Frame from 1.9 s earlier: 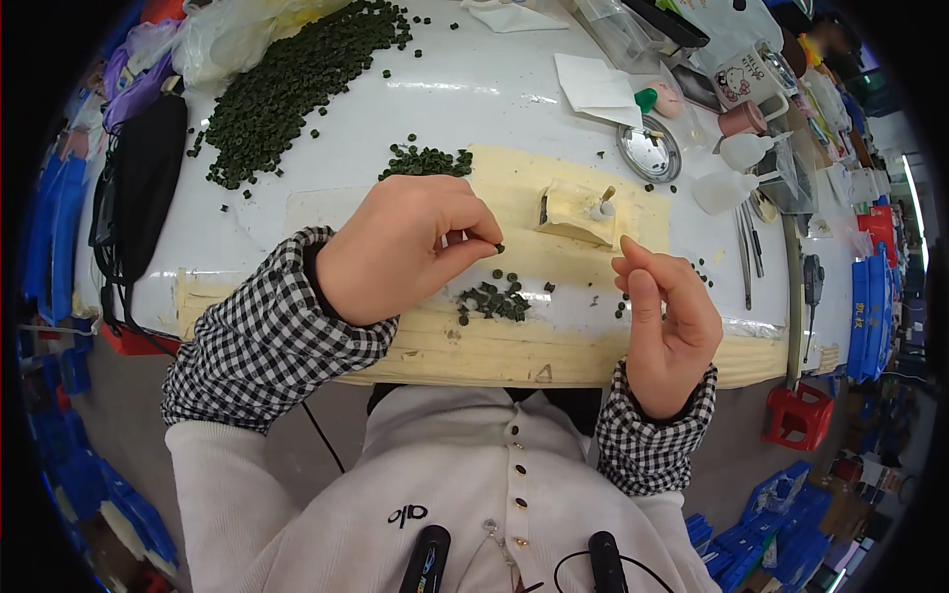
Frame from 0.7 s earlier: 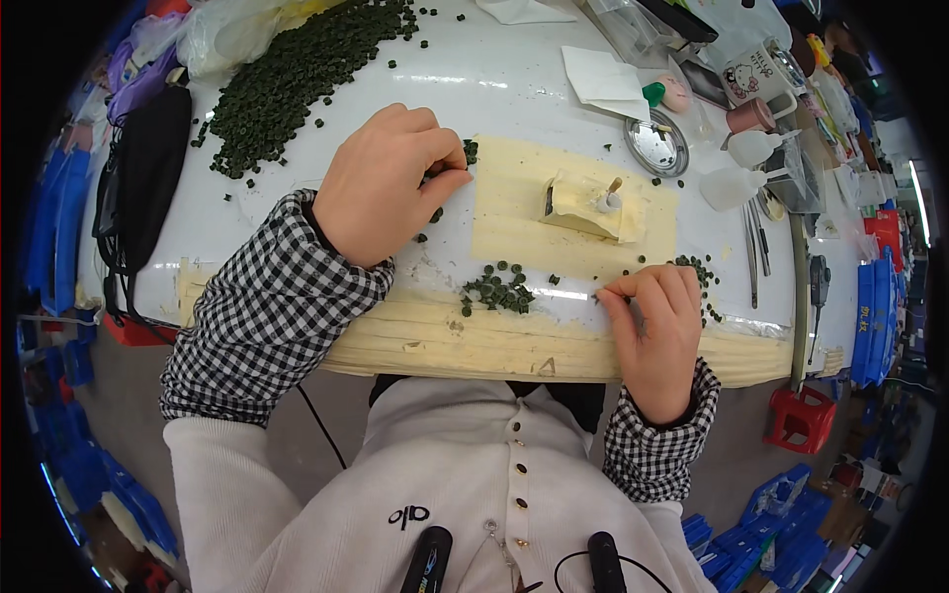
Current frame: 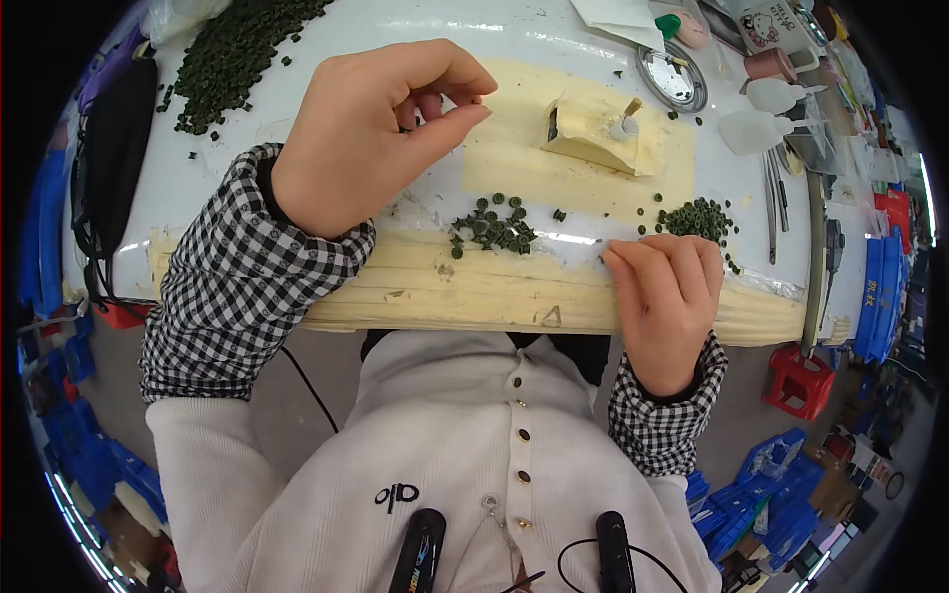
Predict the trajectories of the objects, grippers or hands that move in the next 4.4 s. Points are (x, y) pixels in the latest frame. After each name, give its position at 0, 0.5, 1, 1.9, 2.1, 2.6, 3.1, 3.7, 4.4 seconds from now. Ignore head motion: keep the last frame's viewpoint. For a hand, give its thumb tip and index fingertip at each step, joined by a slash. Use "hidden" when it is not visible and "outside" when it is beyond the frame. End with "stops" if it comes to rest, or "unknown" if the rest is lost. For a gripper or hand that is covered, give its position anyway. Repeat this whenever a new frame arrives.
small dark green bead: hidden hidden hidden (543, 186) (550, 198) (553, 210) (546, 179) (542, 159) (540, 158)
small dark green cap piece: hidden hidden hidden (589, 199) (570, 205) (563, 211) (550, 181) (548, 159) (546, 158)
left hand: (474, 116)/(470, 105) (516, 160)/(541, 156) (506, 147)/(530, 149) (520, 191)/(535, 172) (521, 209)/(532, 187) (520, 228)/(530, 203) (516, 187)/(524, 164) (500, 175)/(532, 144) (506, 172)/(530, 147)
right hand: (618, 258)/(627, 246) (579, 213)/(590, 184) (581, 222)/(578, 183) (583, 224)/(586, 187) (569, 224)/(574, 192) (566, 229)/(566, 200) (562, 225)/(546, 166) (567, 215)/(552, 158) (564, 217)/(552, 161)

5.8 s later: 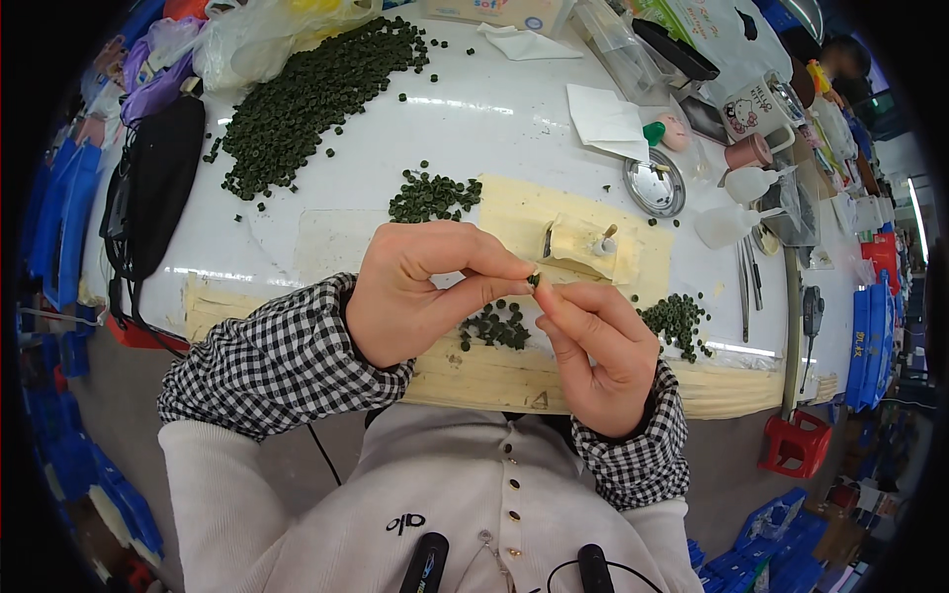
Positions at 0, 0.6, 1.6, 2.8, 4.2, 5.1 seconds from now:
wooden-handled glue needle: (607, 236) (607, 236) (628, 275) (631, 237) (615, 237) (615, 237)
left hand: (504, 287)/(527, 272) (505, 289)/(523, 274) (505, 288)/(523, 270) (502, 294)/(521, 276) (501, 296)/(517, 284) (447, 217)/(446, 208)
right hand: (548, 321)/(539, 280) (550, 320)/(540, 279) (641, 272)/(651, 259) (649, 230)/(661, 230) (651, 298)/(659, 273) (603, 340)/(615, 333)

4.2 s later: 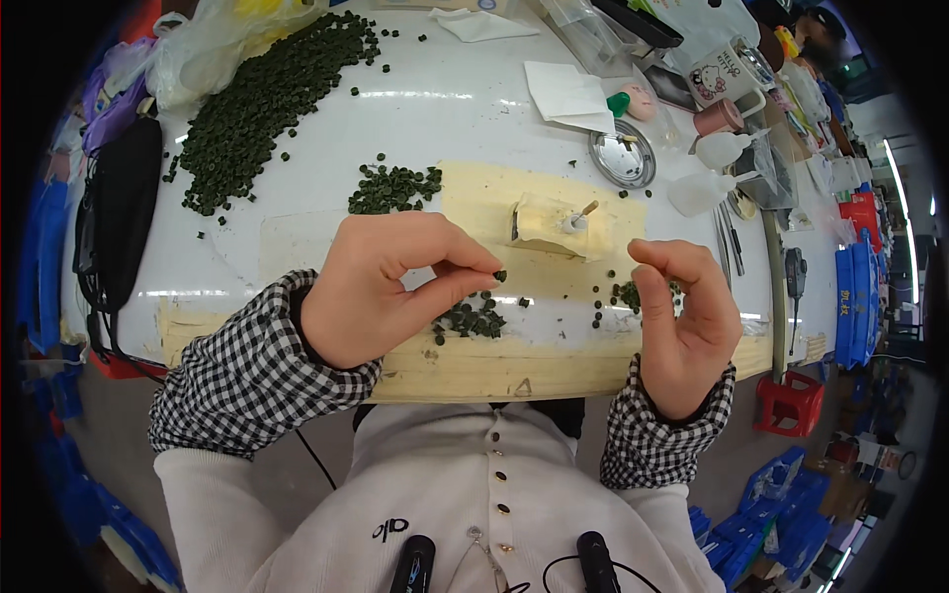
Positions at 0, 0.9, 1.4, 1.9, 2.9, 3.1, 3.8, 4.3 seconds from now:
small dark green bead: hidden hidden hidden hidden (498, 273) (503, 281) (506, 296) (509, 299)
small dark green cap piece: hidden hidden hidden hidden (528, 283) (523, 286) (510, 297) (512, 300)
left hand: (471, 286)/(486, 272) (408, 210)/(406, 201) (410, 211)/(405, 201) (472, 271)/(480, 253) (482, 276)/(499, 258) (486, 283)/(498, 268) (490, 286)/(496, 293) (491, 291)/(495, 290)
right hand: (628, 274)/(634, 247) (583, 320)/(594, 312) (571, 324)/(583, 321) (542, 310)/(549, 291) (532, 303)/(531, 271) (530, 303)/(529, 275) (523, 307)/(519, 283) (520, 313)/(519, 285)

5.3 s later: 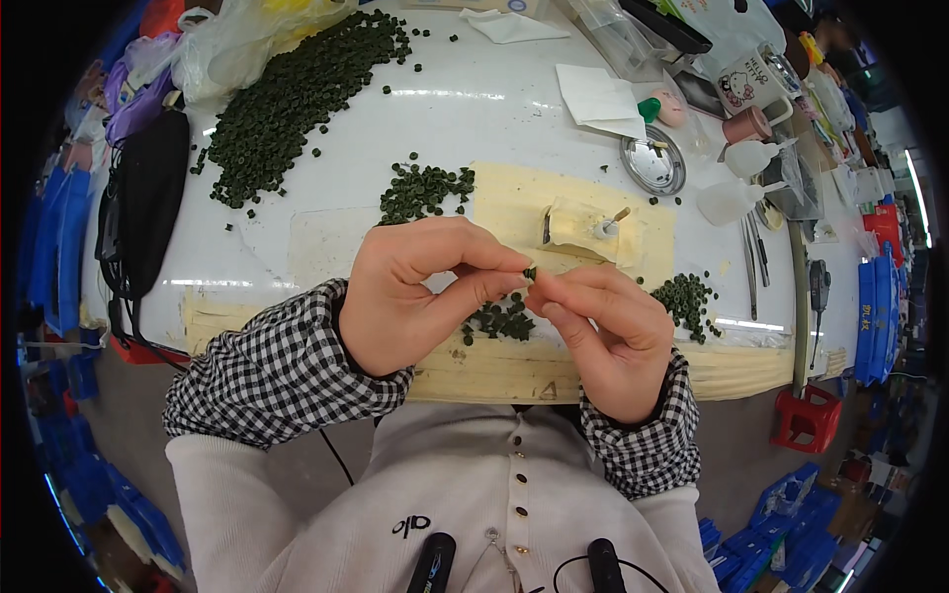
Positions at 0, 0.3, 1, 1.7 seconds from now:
wooden-handled glue needle: (615, 219) (615, 219) (615, 219) (647, 267)
right hand: (547, 311)/(536, 277) (550, 314)/(535, 283) (645, 260)/(659, 220) (664, 263)/(672, 246)

